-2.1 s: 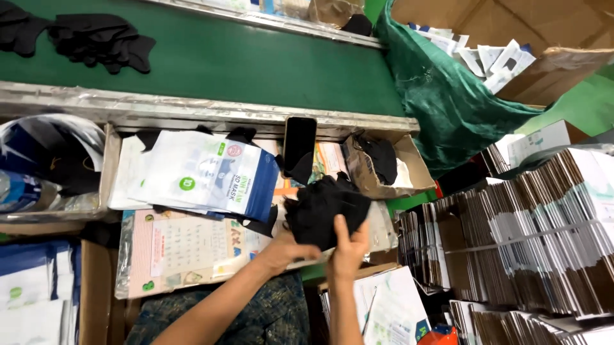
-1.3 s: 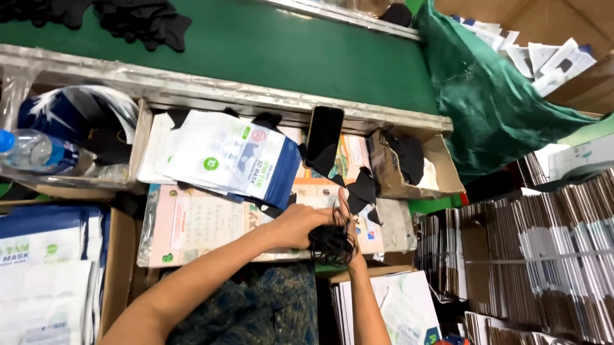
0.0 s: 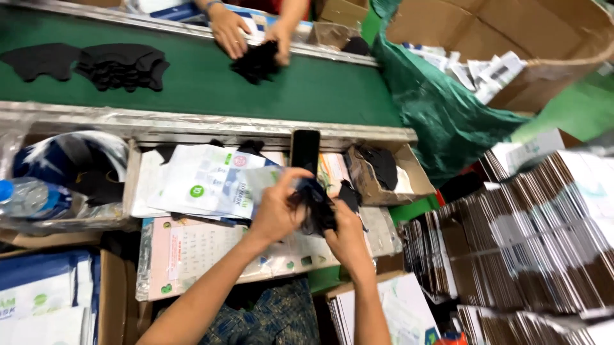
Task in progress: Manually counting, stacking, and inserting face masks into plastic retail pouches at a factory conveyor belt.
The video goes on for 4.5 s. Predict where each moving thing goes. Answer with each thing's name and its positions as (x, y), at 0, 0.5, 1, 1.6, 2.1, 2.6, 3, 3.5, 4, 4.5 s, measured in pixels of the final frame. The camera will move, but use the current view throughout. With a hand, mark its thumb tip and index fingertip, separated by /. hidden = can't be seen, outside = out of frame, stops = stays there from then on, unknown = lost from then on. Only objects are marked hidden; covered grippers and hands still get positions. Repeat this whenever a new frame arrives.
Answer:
stack of black face masks: (319, 206) (355, 226) hidden hidden hidden hidden hidden hidden hidden hidden
white and blue mask pouch: (273, 196) (339, 247) (375, 280) outside hidden hidden hidden hidden hidden hidden
stack of black face masks: (123, 67) (123, 67) (123, 67) (123, 67) (123, 67) (172, 64) (256, 200) (309, 203) (303, 251) (303, 226)
left hand: (315, 211)/(309, 173) (353, 248)/(355, 230) (381, 275)/(381, 267) (354, 238)/(368, 222) (249, 128)/(234, 81) (168, 90)/(168, 84) (253, 195)/(251, 171) (310, 251)/(310, 224) (297, 251)/(301, 210) (299, 229)/(307, 200)
right hand: (326, 226)/(324, 209) (364, 256)/(360, 242) (388, 278)/(393, 276) outside unknown

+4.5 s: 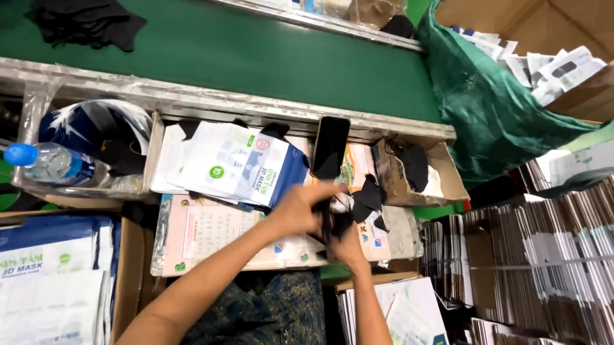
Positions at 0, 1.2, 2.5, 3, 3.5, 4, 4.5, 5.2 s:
stack of black face masks: (333, 218) (319, 189) hidden hidden hidden hidden hidden hidden
white and blue mask pouch: (245, 168) (293, 188) (329, 231) (341, 225) (353, 221) stops
stack of black face masks: (413, 166) (413, 166) (413, 166) (391, 172) (404, 171) (494, 174) (339, 192) (295, 221)
left hand: (326, 220)/(338, 191) (297, 180)/(302, 143) (339, 196)/(341, 195) (344, 183)/(329, 155) (343, 191)/(338, 160) (333, 195)/(325, 164) (330, 232)/(323, 189) (265, 248)/(284, 229)
right hand: (330, 235)/(334, 218) (313, 195)/(322, 175) (417, 200)/(427, 178) (398, 166)/(412, 167) (406, 165)/(405, 162) (496, 165)/(496, 150) (351, 197)/(356, 184) (294, 255)/(296, 242)

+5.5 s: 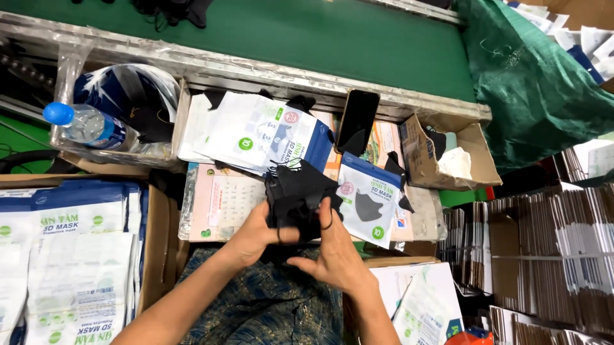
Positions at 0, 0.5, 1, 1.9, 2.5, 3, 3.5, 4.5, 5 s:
stack of black face masks: (299, 201) (296, 223) (286, 227) (292, 206) (292, 195) (281, 197) (289, 201) (314, 193) (321, 195)
left hand: (296, 235)/(296, 199) (288, 238)/(302, 207) (283, 237)/(275, 188) (279, 193)/(289, 195) (282, 184)/(301, 184) (275, 182)/(290, 181) (274, 174)/(297, 180) (286, 175)/(312, 174) (294, 178)/(320, 178)
right hand: (293, 259)/(328, 197) (305, 208)/(321, 198) (289, 237)/(294, 201) (309, 221)/(323, 192) (295, 236)/(326, 186) (285, 233)/(317, 187) (291, 233)/(321, 195) (302, 217)/(323, 186) (304, 221)/(328, 189)

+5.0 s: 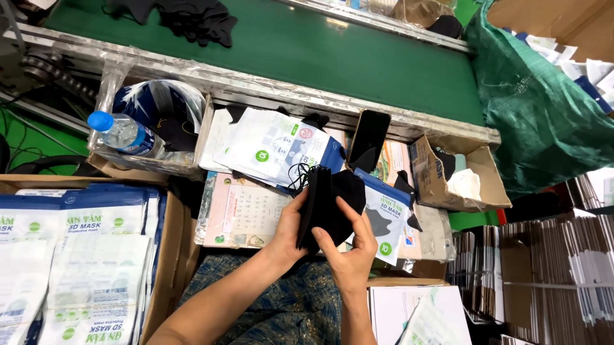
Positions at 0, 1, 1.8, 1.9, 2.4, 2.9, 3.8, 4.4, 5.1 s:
stack of black face masks: (331, 206) (337, 205) (306, 201) (300, 206) (359, 208) (353, 193) (356, 189) hidden hidden
white and blue mask pouch: (286, 150) (286, 150) (286, 150) (286, 150) (286, 150) (285, 152) (323, 178) (346, 223) (349, 256)
left hand: (306, 189)/(330, 191) (310, 185)/(335, 187) (306, 206)/(301, 198) (299, 219)/(294, 203) (339, 175)/(336, 165) (320, 167)/(315, 168) (352, 183)/(356, 151) (365, 217)/(366, 201) (364, 246)/(366, 238)
right hand: (315, 229)/(339, 199) (329, 229)/(365, 197) (429, 181)/(485, 170) (361, 217)/(404, 169) (357, 214)/(359, 208) (352, 197)/(358, 185) (357, 201)/(356, 191) (375, 228)/(372, 226) (371, 252)/(378, 251)

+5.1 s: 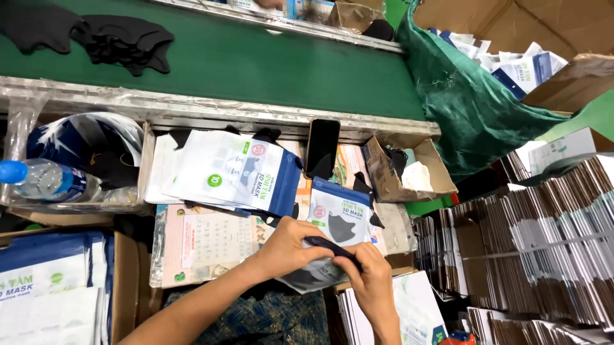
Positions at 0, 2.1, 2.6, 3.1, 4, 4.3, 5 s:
stack of black face masks: (125, 43) (236, 88) (383, 245) (318, 200) (333, 199) (331, 202) (302, 180)
white and blue mask pouch: (240, 172) (240, 172) (240, 172) (240, 172) (235, 174) (234, 175) (252, 168)
left hand: (329, 251)/(330, 243) (232, 101)/(226, 101) (230, 204)/(254, 194) (300, 221)/(301, 205) (280, 182)/(274, 175) (279, 185)/(272, 177) (267, 172)/(266, 151)
right hand: (337, 256)/(343, 253) (364, 281)/(400, 233) (372, 235)/(365, 202) (335, 218)/(389, 194) (321, 208)/(335, 195) (312, 209)/(322, 199) (286, 191)/(292, 180)

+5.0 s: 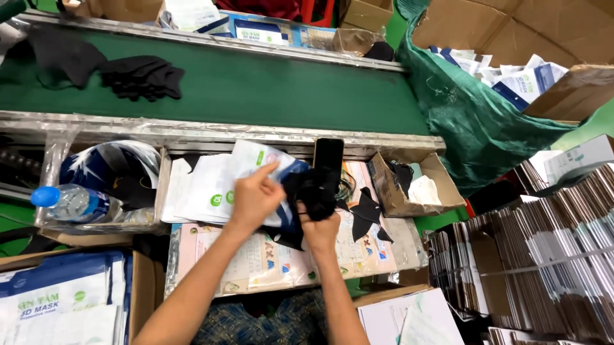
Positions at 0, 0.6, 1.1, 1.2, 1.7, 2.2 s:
stack of black face masks: (315, 193) (342, 202) (344, 210) (352, 212) hidden hidden
white and blue mask pouch: (269, 182) (312, 226) (315, 243) (316, 242) (328, 256) (342, 284)
left hand: (281, 187)/(281, 168) (332, 228)/(336, 193) (331, 234)/(330, 220) (329, 233)/(327, 219) (339, 246)/(344, 228) (362, 281)/(355, 274)
right hand: (300, 206)/(305, 195) (341, 227)/(341, 221) (358, 236)/(359, 229) (364, 237)/(363, 230) (351, 242)/(355, 231) (369, 283)/(375, 280)

